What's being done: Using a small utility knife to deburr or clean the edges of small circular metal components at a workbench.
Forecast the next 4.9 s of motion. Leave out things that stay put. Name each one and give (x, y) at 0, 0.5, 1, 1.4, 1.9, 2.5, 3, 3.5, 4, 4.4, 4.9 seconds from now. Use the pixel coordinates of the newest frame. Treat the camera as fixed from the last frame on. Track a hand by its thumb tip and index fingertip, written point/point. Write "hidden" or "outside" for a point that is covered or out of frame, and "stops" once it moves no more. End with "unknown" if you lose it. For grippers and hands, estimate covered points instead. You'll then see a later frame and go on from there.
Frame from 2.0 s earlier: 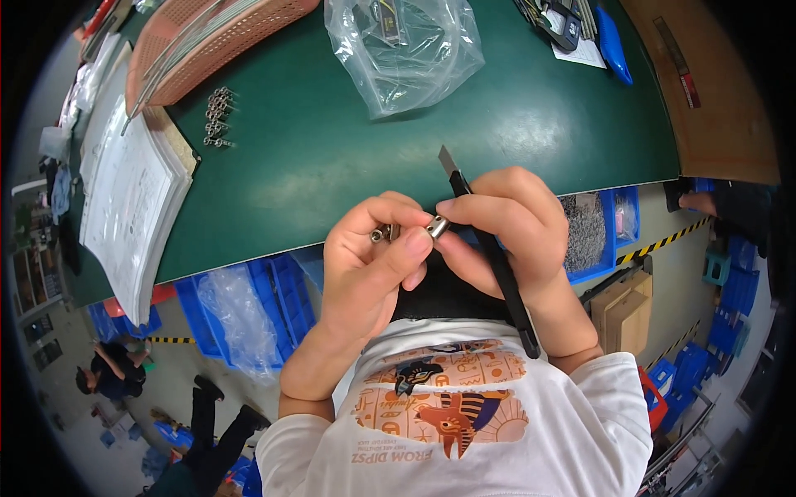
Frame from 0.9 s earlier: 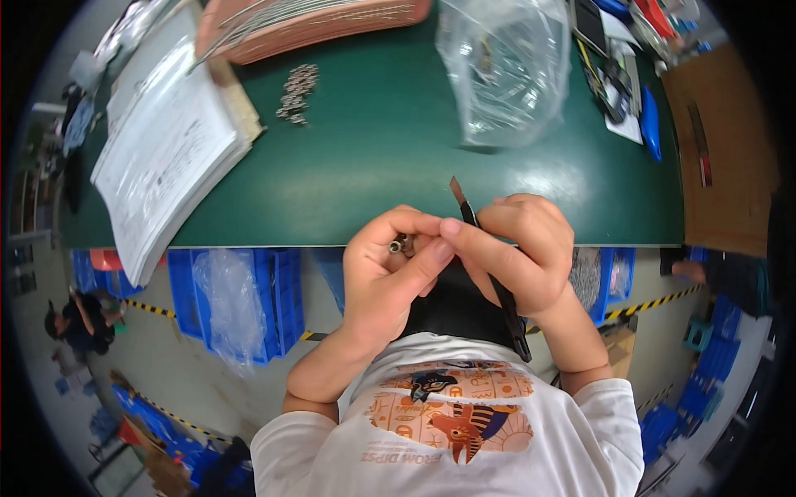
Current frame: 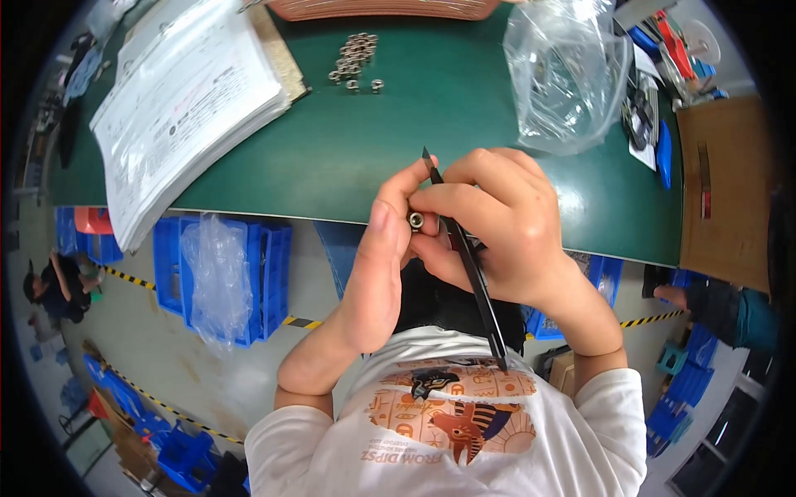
black utility knife: (468, 258) (557, 278) (566, 285) (580, 286) (576, 324) (563, 333) (567, 331) (565, 329) (562, 330) (571, 328) (568, 334)
small metal sleeve: (415, 220) (508, 236) (518, 250) (515, 251) (519, 262) (516, 262) (515, 264) (517, 266) (511, 267) (518, 273) (517, 274)
left hand: (377, 194)/(438, 168) (490, 230)/(506, 238) (498, 242)/(505, 231) (500, 246)/(512, 237) (509, 263)/(514, 253) (505, 268)/(507, 257) (505, 270)/(507, 259) (507, 272)/(509, 261) (500, 269)/(504, 261) (504, 272)/(512, 267) (505, 274)/(512, 269)
right hand: (430, 230)/(428, 205) (513, 250)/(527, 225) (518, 266)/(537, 242) (540, 263)/(561, 244) (534, 312)/(547, 293) (532, 308)/(541, 286) (527, 310)/(539, 291) (529, 315)/(537, 296) (531, 309)/(534, 293) (536, 321)/(546, 297) (535, 315)/(544, 298)

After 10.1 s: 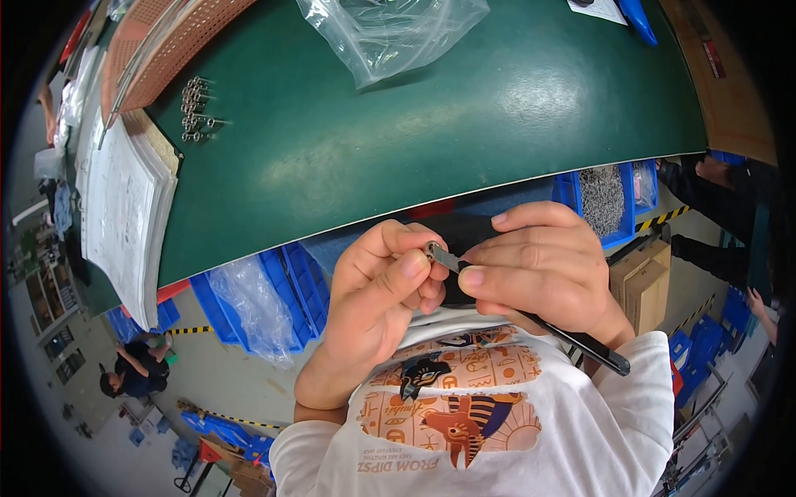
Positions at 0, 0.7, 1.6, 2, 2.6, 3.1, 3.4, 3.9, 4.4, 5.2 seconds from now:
black utility knife: (529, 312) (531, 311) (527, 314) (527, 314) (531, 314) (526, 318) (538, 305) (532, 253) (548, 201) (548, 177)
small metal sleeve: (429, 248) (432, 249) (430, 253) (431, 249) (436, 252) (429, 254) (438, 240) (455, 212) (277, 9) outside
left hand: (406, 257)/(425, 240) (409, 258)/(427, 242) (407, 258)/(428, 244) (408, 257)/(428, 243) (411, 257)/(432, 243) (405, 259)/(426, 244) (415, 242)/(438, 228) (425, 213)/(446, 201) (267, 76)/(297, 66) unknown
right hand: (474, 301)/(471, 273) (474, 301)/(475, 275) (477, 302)/(473, 279) (476, 298)/(472, 274) (480, 300)/(476, 276) (475, 299)/(472, 277) (485, 290)/(480, 263) (476, 221)/(476, 203) (492, 153)/(490, 135) (538, 134)/(532, 116)

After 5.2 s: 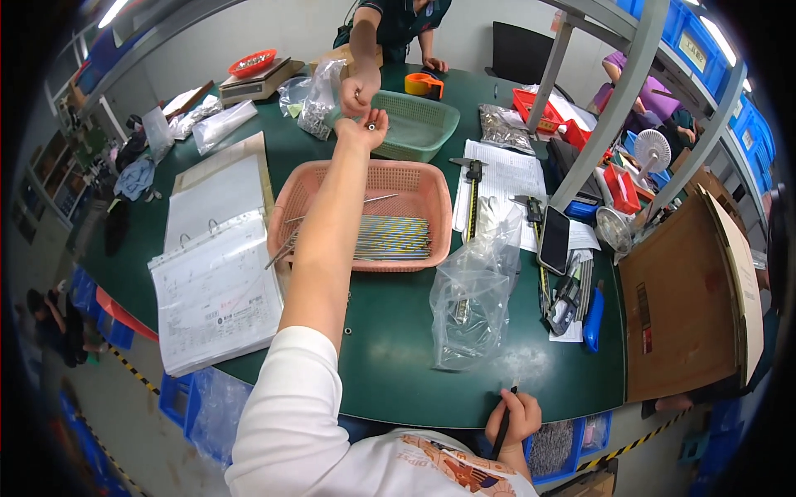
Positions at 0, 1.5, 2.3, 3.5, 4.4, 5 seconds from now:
black utility knife: (504, 425) (497, 427) (495, 427) (472, 457) (476, 471) (471, 480)
small metal sleeve: (372, 127) hidden hidden (438, 429) (430, 435) (431, 440)
left hand: (348, 116)/(367, 111) (423, 239)/(426, 251) (466, 338)/(478, 321) (432, 434)/(432, 421) (425, 442)/(420, 433) (427, 450)/(422, 439)
right hand: (506, 401)/(506, 393) (498, 404)/(501, 390) (495, 403)/(497, 392) (446, 436)/(453, 427) (442, 461)/(450, 452) (438, 466)/(446, 456)

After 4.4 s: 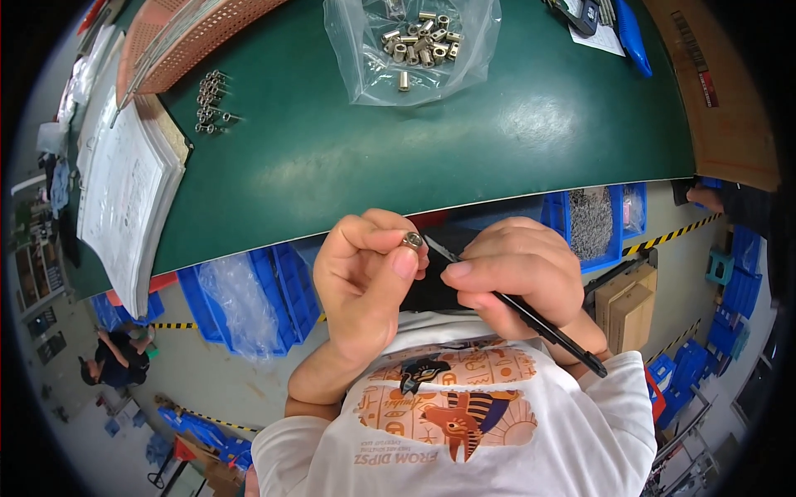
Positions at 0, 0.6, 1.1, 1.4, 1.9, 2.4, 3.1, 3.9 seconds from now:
black utility knife: (515, 304) (508, 324) (515, 318) (511, 321) (515, 317) (511, 316) (517, 322) (511, 327)
small metal sleeve: (412, 241) (419, 250) (421, 251) (421, 252) (422, 253) (424, 261) (414, 257) (425, 263)
left hand: (409, 257)/(392, 242) (419, 269)/(401, 253) (418, 268)/(403, 253) (417, 270)/(402, 255) (421, 270)/(405, 256) (420, 274)/(405, 259) (407, 270)/(397, 254) (427, 283)/(406, 267)
right hand: (449, 290)/(455, 272) (446, 300)/(450, 281) (450, 302)/(454, 281) (450, 298)/(452, 279) (452, 302)/(456, 283) (449, 292)/(451, 273) (455, 300)/(458, 283) (456, 305)/(472, 291)

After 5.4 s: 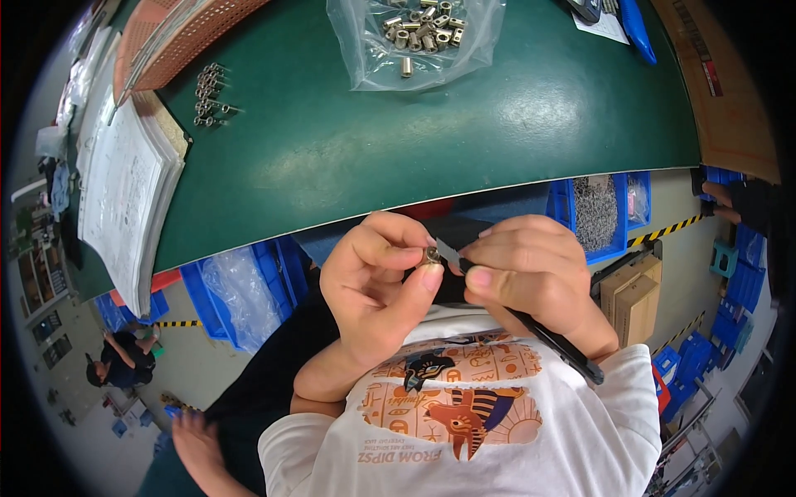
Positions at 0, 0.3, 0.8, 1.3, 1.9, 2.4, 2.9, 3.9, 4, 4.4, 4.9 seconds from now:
black utility knife: (520, 316) (520, 320) (523, 318) (519, 308) (522, 312) (516, 299) (521, 285) (545, 301) (543, 305) (540, 306) (534, 312)
left hand: (436, 279)/(411, 263) (433, 279)/(406, 261) (434, 276)/(406, 260) (436, 278)/(413, 264) (435, 276)/(408, 259) (439, 276)/(415, 268) (445, 273)/(416, 258) (432, 265)/(422, 238) (431, 268)/(421, 240) (428, 272)/(423, 250) (432, 268)/(420, 252)
right hand: (457, 283)/(478, 275) (453, 296)/(478, 285) (461, 294)/(482, 283) (463, 272)/(481, 267) (459, 291)/(482, 282) (467, 259)/(482, 255) (458, 252)/(463, 237) (484, 311)/(484, 275) (479, 312)/(483, 277) (479, 313)/(482, 279) (463, 306)/(475, 279)

